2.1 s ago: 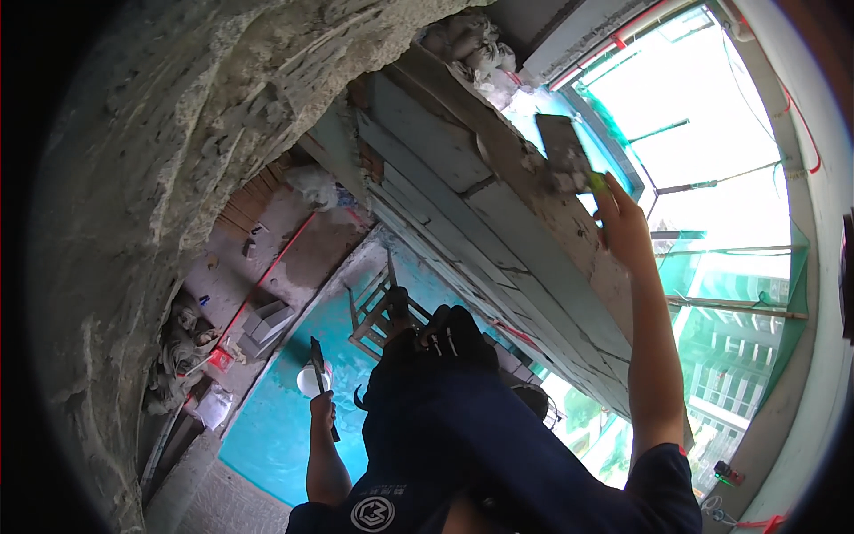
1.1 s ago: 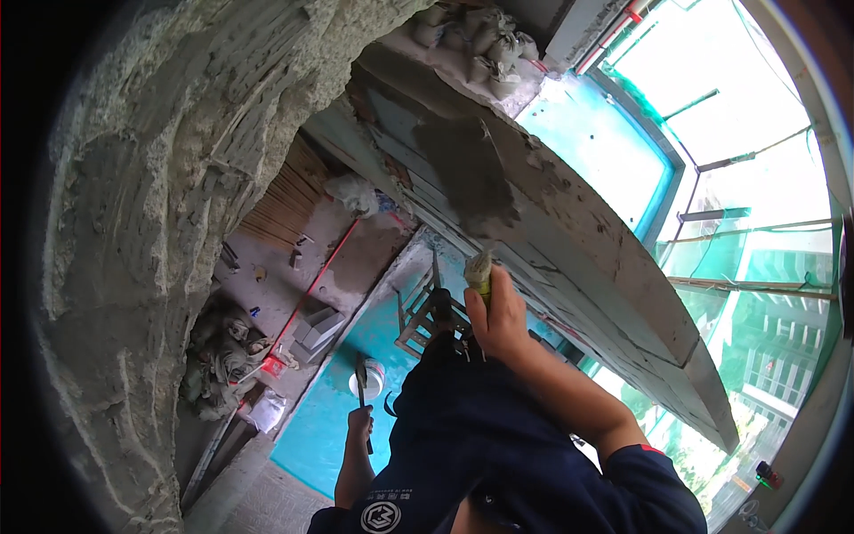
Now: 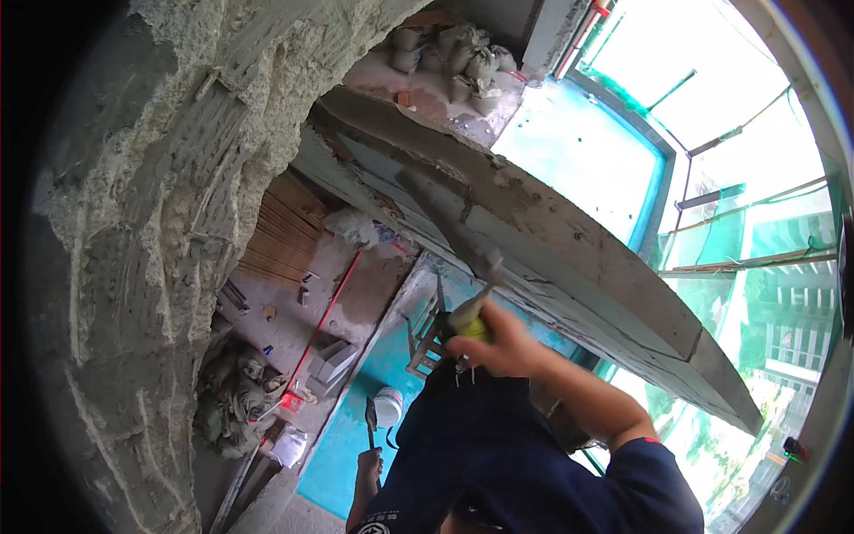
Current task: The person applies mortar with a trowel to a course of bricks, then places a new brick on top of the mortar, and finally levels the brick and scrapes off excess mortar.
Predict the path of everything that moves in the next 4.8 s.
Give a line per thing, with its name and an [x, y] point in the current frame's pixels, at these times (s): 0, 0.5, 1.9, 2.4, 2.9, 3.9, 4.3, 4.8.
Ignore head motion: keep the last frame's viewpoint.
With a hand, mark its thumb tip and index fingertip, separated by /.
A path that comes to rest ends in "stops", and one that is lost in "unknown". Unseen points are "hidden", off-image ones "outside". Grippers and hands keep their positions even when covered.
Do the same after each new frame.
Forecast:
square trowel with yellow-green handle: [464, 254] [502, 160] [575, 445] [555, 449] [549, 423] [539, 405] [549, 406] [565, 425]
narrow dark steel brick cleaver: [372, 435] [366, 389] [375, 309] [382, 314] [390, 319] [378, 292] [376, 286] [371, 298]
left hand: [382, 449]/[380, 455] [375, 405]/[374, 414] [360, 333]/[355, 339] [321, 356]/[322, 356] [367, 338]/[357, 333] [367, 315]/[365, 307] [378, 307]/[375, 298] [344, 311]/[344, 301]
right hand: [457, 343]/[463, 325] [539, 140]/[527, 174] [571, 457]/[565, 470] [545, 449]/[543, 452] [555, 427]/[546, 434] [532, 403]/[527, 408] [543, 404]/[537, 407] [550, 429]/[546, 431]

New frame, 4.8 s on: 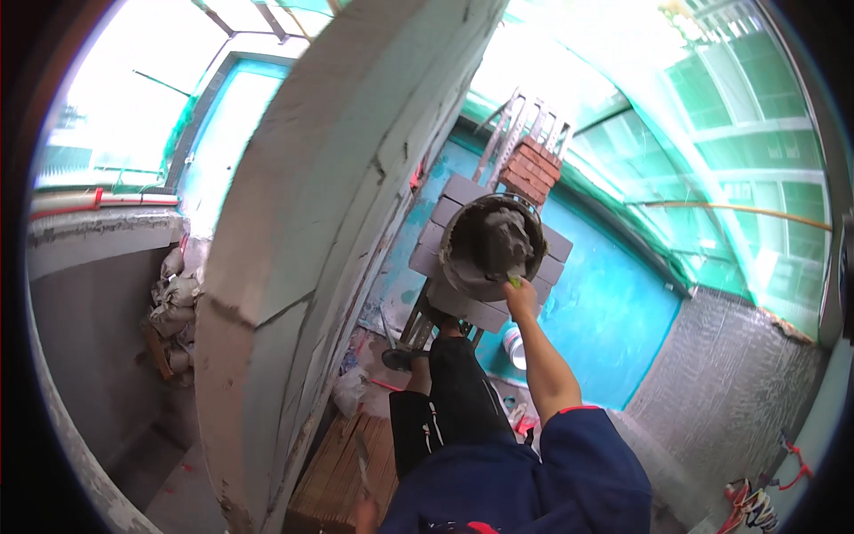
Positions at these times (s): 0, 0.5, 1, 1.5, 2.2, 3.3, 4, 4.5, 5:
square trowel with yellow-green handle: [507, 256] [429, 349] [207, 443] [172, 453] [240, 510] [251, 497] [253, 494] [288, 495] [268, 444]
narrow dark steel brick cleaver: [363, 470] [376, 458] [438, 453] [491, 430] [450, 439] [441, 450] [445, 453] [442, 455] [449, 453]
left hand: [372, 496]/[367, 491] [394, 473]/[400, 478] [456, 454]/[466, 457] [502, 428]/[507, 426] [462, 435]/[469, 440] [454, 448]/[461, 454] stops
right hand: [509, 284]/[512, 284] [480, 395]/[480, 390] [233, 429]/[212, 417] [212, 455]/[188, 435] [231, 508]/[257, 521] [272, 502]/[285, 491] [281, 502]/[279, 484] [316, 502]/[312, 486] [308, 448]/[296, 431]

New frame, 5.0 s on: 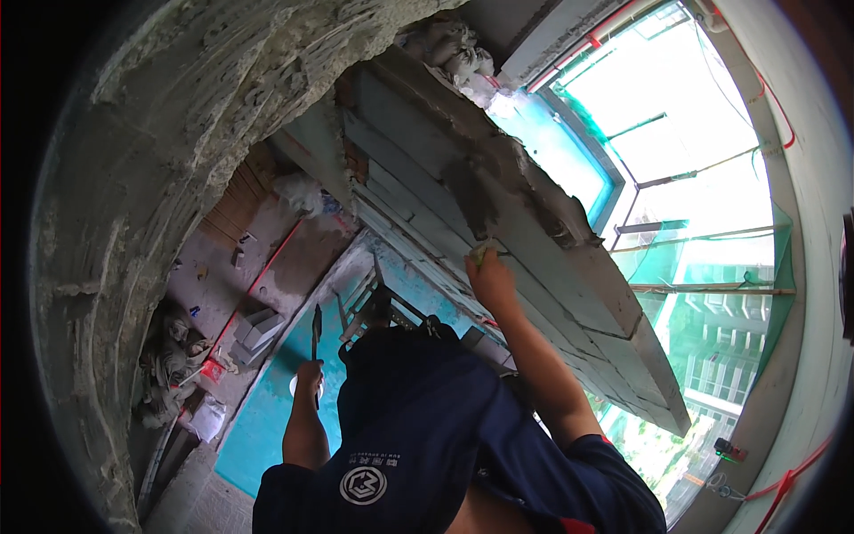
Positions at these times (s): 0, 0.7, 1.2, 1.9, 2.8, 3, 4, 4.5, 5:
square trowel with yellow-green handle: [475, 211] [471, 216] [481, 209] [469, 228] [485, 223] [456, 191] [492, 238] [601, 171] [590, 207]
right hand: [468, 260]/[487, 257] [458, 265]/[474, 264] [464, 267]/[482, 265] [458, 274]/[475, 269] [462, 274]/[475, 272] [437, 253]/[450, 253] [460, 288]/[470, 290] [603, 220]/[606, 234] [610, 209]/[611, 234]

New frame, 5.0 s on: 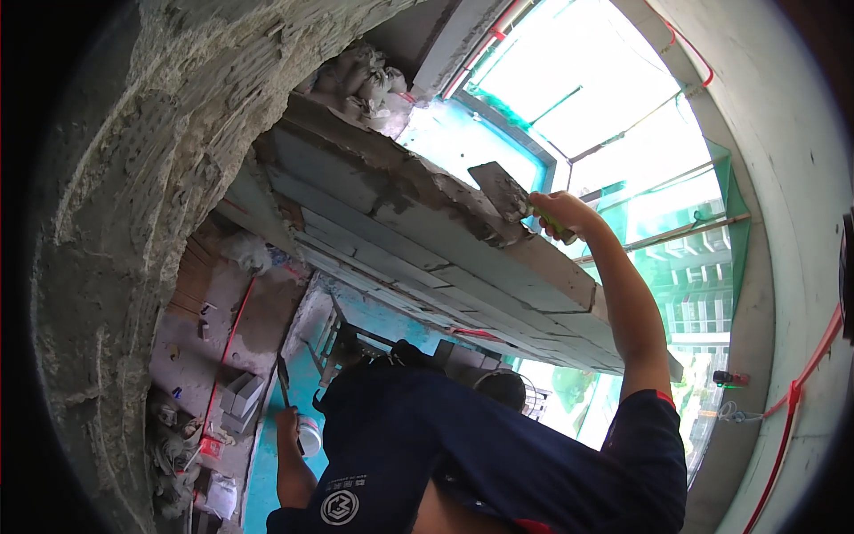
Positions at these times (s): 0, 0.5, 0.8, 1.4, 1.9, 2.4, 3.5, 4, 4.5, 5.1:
square trowel with yellow-green handle: [512, 199] [578, 225] [559, 249] [489, 250] [442, 274] [532, 263] [537, 314] [510, 261] [500, 223] [571, 279]
narrow dark steel brick cleaver: [286, 394] [288, 399] [282, 375] [288, 398] [287, 371] [279, 379] [290, 367] [279, 363] [290, 360] [288, 374]
left hand: [295, 407]/[296, 412] [293, 411]/[295, 416] [289, 392]/[289, 399] [294, 411]/[298, 417] [293, 387]/[292, 393] [286, 394]/[289, 399] [283, 381]/[284, 381] [279, 374]/[281, 379] [291, 375]/[293, 381] [292, 388]/[293, 393]
right hand: [532, 196]/[540, 219] [595, 230]/[597, 253] [583, 252]/[581, 273] [524, 289]/[516, 301] [486, 304]/[489, 317] [514, 302]/[505, 310] [506, 338]/[496, 344] [525, 313]/[533, 303] [522, 241]/[525, 245] [591, 300]/[594, 297]

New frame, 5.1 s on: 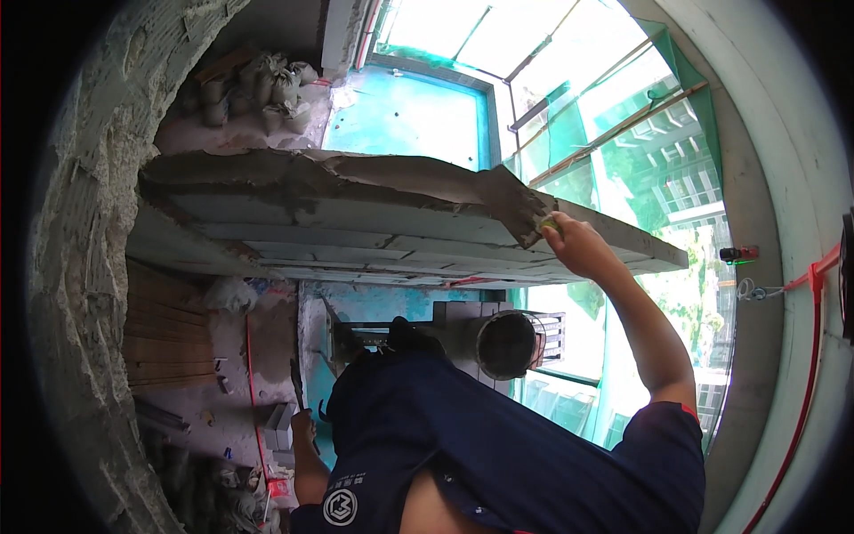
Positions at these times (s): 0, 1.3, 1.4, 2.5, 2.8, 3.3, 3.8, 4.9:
square trowel with yellow-green handle: [519, 210] [554, 242] [555, 242] [512, 275] [462, 240] [441, 267] [558, 232] [402, 146]
narrow dark steel brick cleaver: [299, 398] [290, 392] [290, 391] [283, 393] [292, 398] [286, 393] [285, 387] [299, 410]
left hand: [308, 409]/[310, 413] [302, 407]/[303, 413] [301, 407]/[303, 413] [291, 409]/[298, 412] [293, 413]/[299, 416] [292, 406]/[297, 408] [290, 404]/[295, 405] [309, 421]/[314, 423]
right hand: [548, 226]/[553, 220] [577, 265]/[572, 270] [578, 268]/[573, 272] [513, 311]/[507, 318] [474, 269]/[470, 281] [467, 306]/[474, 303] [544, 261]/[528, 269] [440, 192]/[444, 201]

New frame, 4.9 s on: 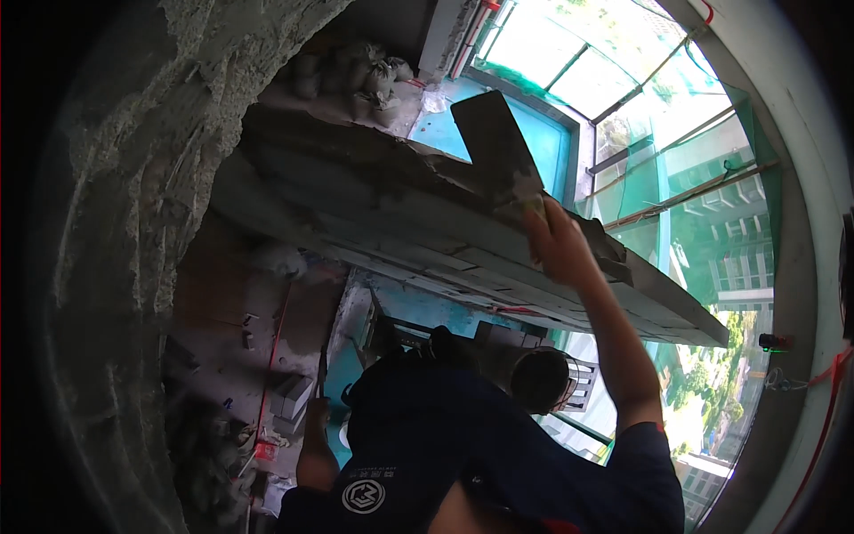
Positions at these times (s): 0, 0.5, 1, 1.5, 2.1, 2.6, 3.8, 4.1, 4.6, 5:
square trowel with yellow-green handle: [504, 160] [512, 170] [607, 208] [656, 252] [660, 242] [638, 256] [463, 177] [524, 210] [606, 265] [630, 291]
narrow dark steel brick cleaver: [320, 384] [332, 394] [338, 403] [358, 388] [362, 392] [351, 391] [337, 375] [335, 391] [313, 339] [324, 351]
left hand: [327, 398]/[331, 401] [341, 405]/[340, 416] [346, 414]/[346, 422] [365, 402]/[365, 411] [365, 409]/[368, 415] [358, 408]/[363, 418] [349, 390]/[346, 397] [342, 403]/[342, 409] [318, 357]/[316, 364] [325, 369]/[322, 375]
right hand: [531, 212]/[531, 222] [522, 165]/[541, 194] [619, 211]/[624, 231] [686, 256]/[681, 271] [666, 241]/[667, 256] [667, 250]/[661, 268] [500, 181]/[495, 167] [564, 232]/[561, 207] [630, 295]/[634, 278] [650, 310]/[645, 303]

